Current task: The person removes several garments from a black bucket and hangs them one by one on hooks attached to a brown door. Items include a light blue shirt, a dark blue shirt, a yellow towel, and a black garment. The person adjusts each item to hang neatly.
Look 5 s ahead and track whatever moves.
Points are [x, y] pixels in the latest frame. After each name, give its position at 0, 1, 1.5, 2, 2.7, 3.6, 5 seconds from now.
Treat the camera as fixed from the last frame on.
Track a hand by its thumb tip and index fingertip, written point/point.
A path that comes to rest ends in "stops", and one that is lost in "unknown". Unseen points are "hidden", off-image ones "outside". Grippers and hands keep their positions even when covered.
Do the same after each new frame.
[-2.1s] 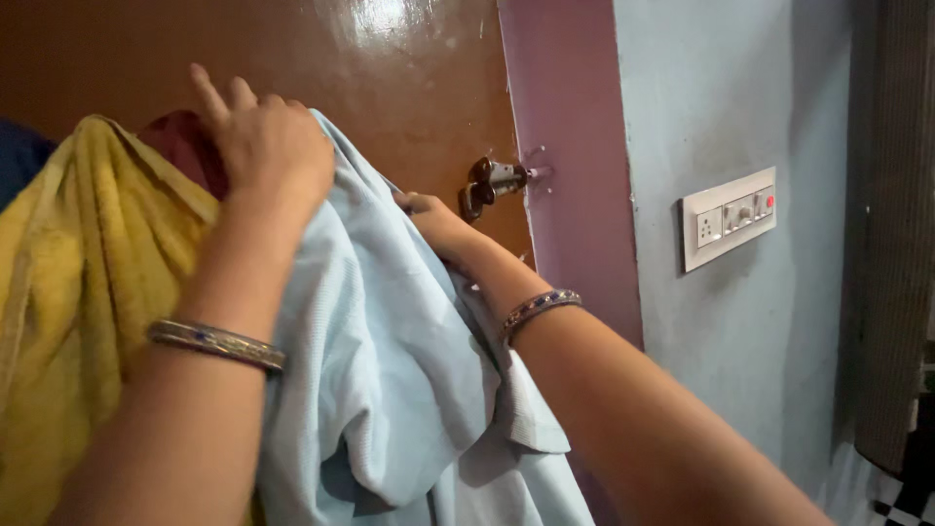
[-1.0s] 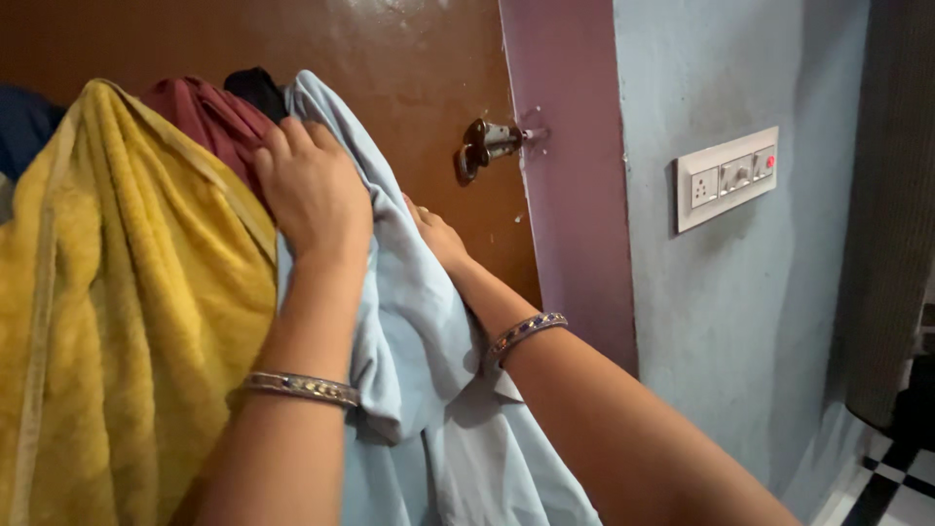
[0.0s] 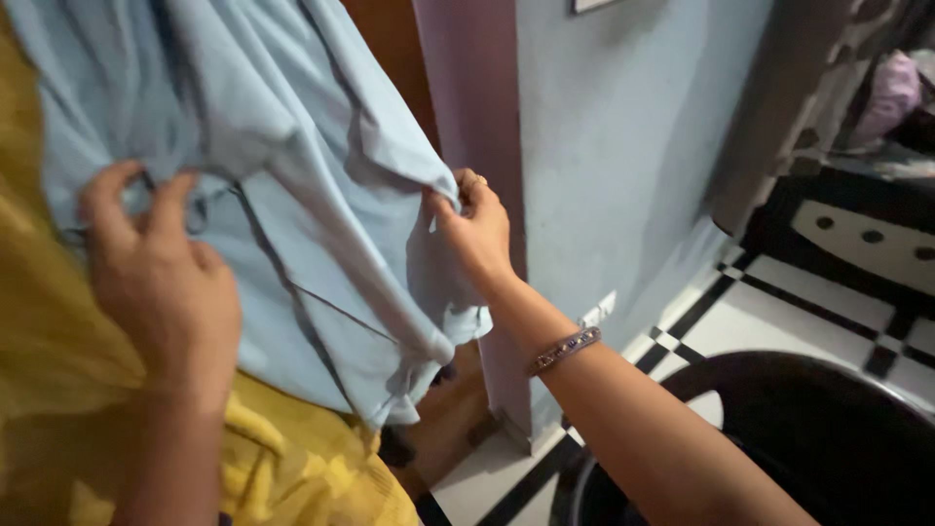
light blue shirt: [278, 190] [486, 299] [567, 324] stops
dark blue shirt: hidden outside outside outside outside [726, 496] [786, 515]
left hand: [185, 240]/[190, 191] [510, 390]/[488, 326] outside/[676, 495] outside outside [703, 436]/[715, 433] [874, 454]/[923, 471]
right hand: [430, 200]/[439, 193] [609, 424]/[609, 384] outside/[772, 519] outside outside [813, 497]/[843, 496] [822, 438]/[807, 442]

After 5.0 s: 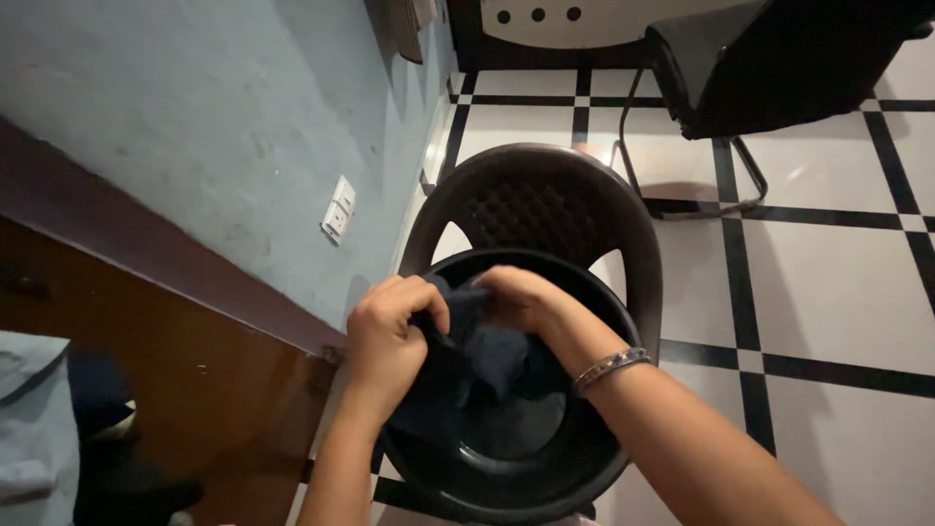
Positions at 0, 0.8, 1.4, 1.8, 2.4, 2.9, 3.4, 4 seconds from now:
dark blue shirt: [460, 365] [462, 343] [457, 367] [458, 362] [465, 351] [458, 354] [429, 326] outside
left hand: [408, 325]/[436, 322] [402, 288]/[398, 276] [381, 287]/[392, 268] [375, 292]/[385, 283] [420, 236]/[402, 222] [387, 214]/[372, 216] [254, 144]/[223, 107] unknown
right hand: [469, 282]/[464, 291] [453, 246]/[438, 214] [459, 252]/[452, 244] [430, 243]/[419, 238] [437, 205]/[415, 191] [388, 219]/[384, 198] [275, 120]/[261, 98] unknown

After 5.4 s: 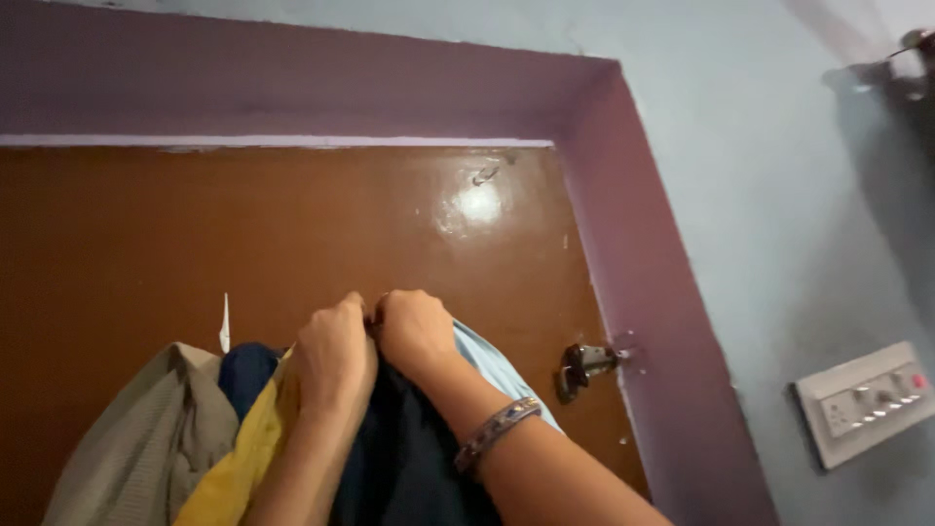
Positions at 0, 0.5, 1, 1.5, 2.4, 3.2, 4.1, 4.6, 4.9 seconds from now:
dark blue shirt: [409, 460] [414, 493] [428, 514] [425, 524] outside outside outside outside outside
left hand: [350, 314]/[359, 313] [373, 311]/[384, 306] [366, 320]/[371, 313] [373, 325]/[375, 320] [434, 348]/[429, 340] [396, 366]/[390, 356] [391, 356]/[392, 350] [371, 368]/[376, 347] [369, 377]/[378, 362]
right hand: [375, 319]/[379, 320] [401, 314]/[400, 320] [395, 315]/[391, 319] [391, 331]/[394, 331] [491, 304]/[486, 305] [432, 366]/[420, 362] [413, 373]/[405, 365] [417, 361]/[398, 345] [417, 366]/[401, 346]

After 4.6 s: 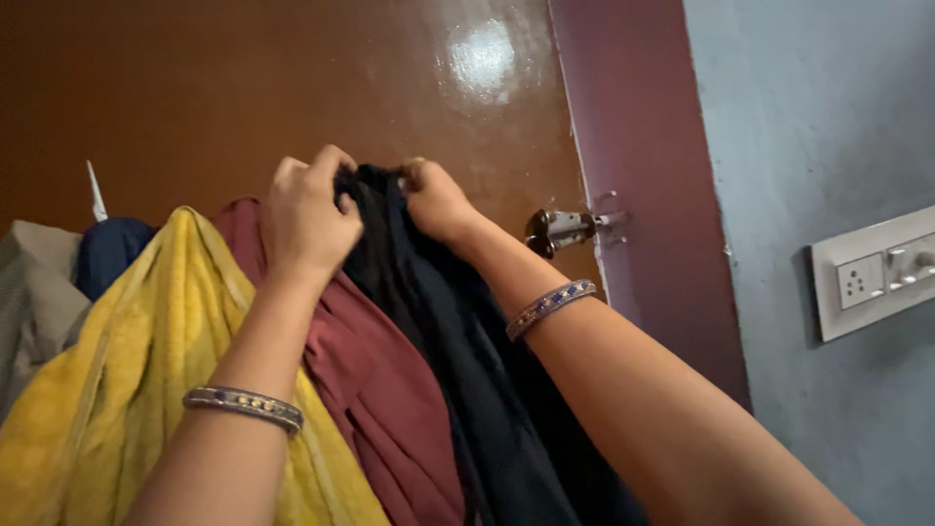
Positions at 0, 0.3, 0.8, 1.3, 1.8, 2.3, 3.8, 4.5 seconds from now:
dark blue shirt: [533, 409] [548, 425] [588, 438] [489, 431] [360, 442] [385, 445] [229, 465] [200, 464]
yellow towel: [161, 365] [161, 365] [161, 365] [161, 365] [126, 500] [153, 510] outside outside
left hand: [342, 194]/[344, 170] [341, 204]/[351, 188] [388, 228]/[379, 187] [212, 238]/[150, 185] [199, 220]/[162, 199] [209, 191]/[158, 181] [18, 255]/[43, 228] [22, 288]/[22, 271]
right hand: [402, 192]/[380, 176] [402, 197]/[383, 176] [490, 199]/[472, 186] [353, 123]/[353, 109] [256, 205]/[257, 198] [259, 171]/[244, 166] [119, 238]/[134, 244] [81, 266]/[89, 255]

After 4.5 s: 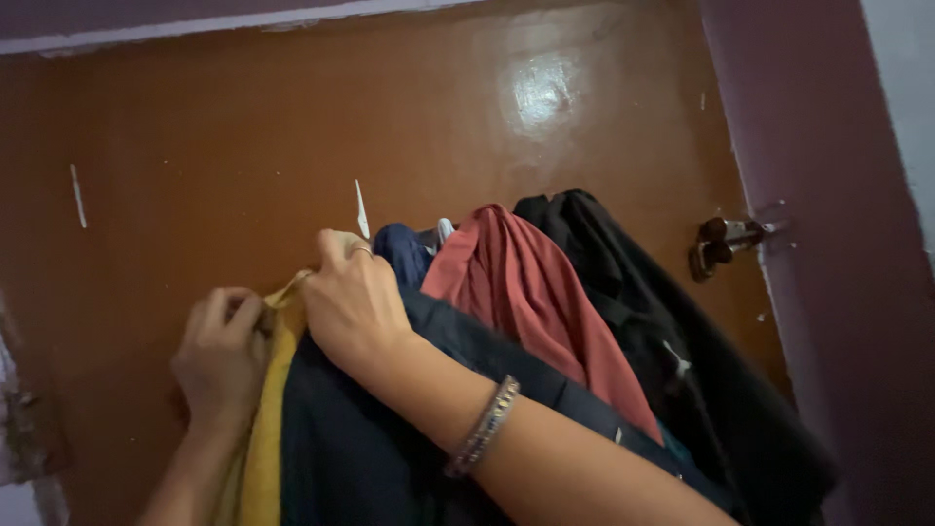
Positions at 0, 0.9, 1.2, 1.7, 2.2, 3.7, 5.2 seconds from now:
dark blue shirt: [394, 446] [401, 475] [420, 431] [428, 437] [430, 446] outside hidden
yellow towel: [263, 424] [288, 391] [277, 391] [282, 392] [306, 391] [278, 525] outside
left hand: [255, 317]/[258, 305] [266, 280]/[260, 243] [290, 247]/[293, 200] [271, 236]/[295, 234] [286, 282]/[295, 269] [353, 283]/[334, 292] outside
right hand: [316, 297]/[317, 290] [348, 325]/[303, 258] [356, 233]/[345, 215] [363, 243]/[344, 218] [377, 249]/[362, 233] [396, 336]/[388, 333] unknown

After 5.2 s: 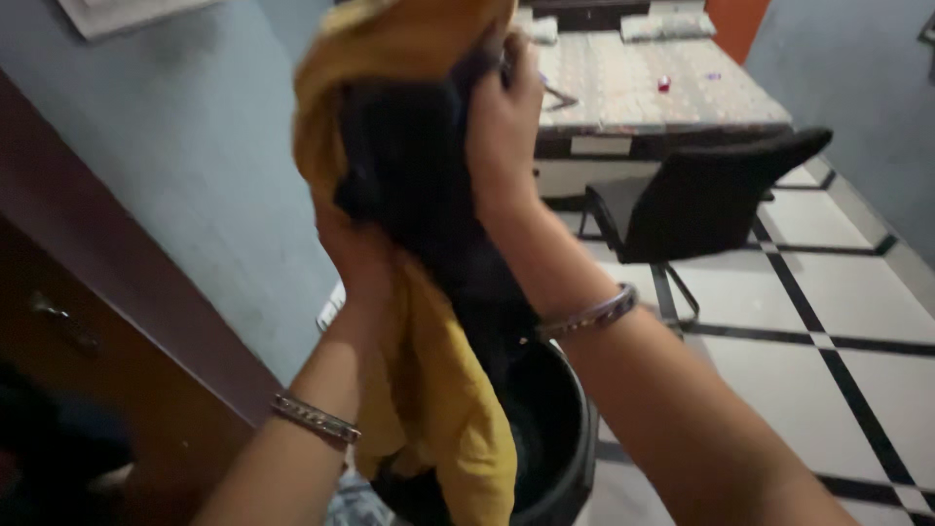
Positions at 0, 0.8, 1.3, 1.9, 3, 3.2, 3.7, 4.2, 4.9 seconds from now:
light blue shirt: [355, 504] [355, 504] [355, 504] [355, 504] [355, 504] [267, 400] [209, 292] [51, 276] hidden
dark blue shirt: [438, 219] [383, 361] [358, 426] [358, 426] hidden hidden hidden hidden hidden
yellow towel: [438, 365] [454, 444] [454, 444] [454, 444] [454, 444] [454, 444] [454, 444] [454, 444] hidden
left hand: [366, 185]/[339, 154] [340, 338]/[343, 310] outside [190, 451]/[184, 428] outside outside/[280, 523] [332, 417]/[308, 420] [149, 373]/[88, 394] [2, 303]/outside
right hand: [491, 53]/[480, 47] [339, 347]/[337, 323] outside [198, 444]/[179, 419] [343, 444]/[311, 428] [329, 448]/[311, 429] [243, 342]/[236, 366] [247, 293]/[242, 339] outside

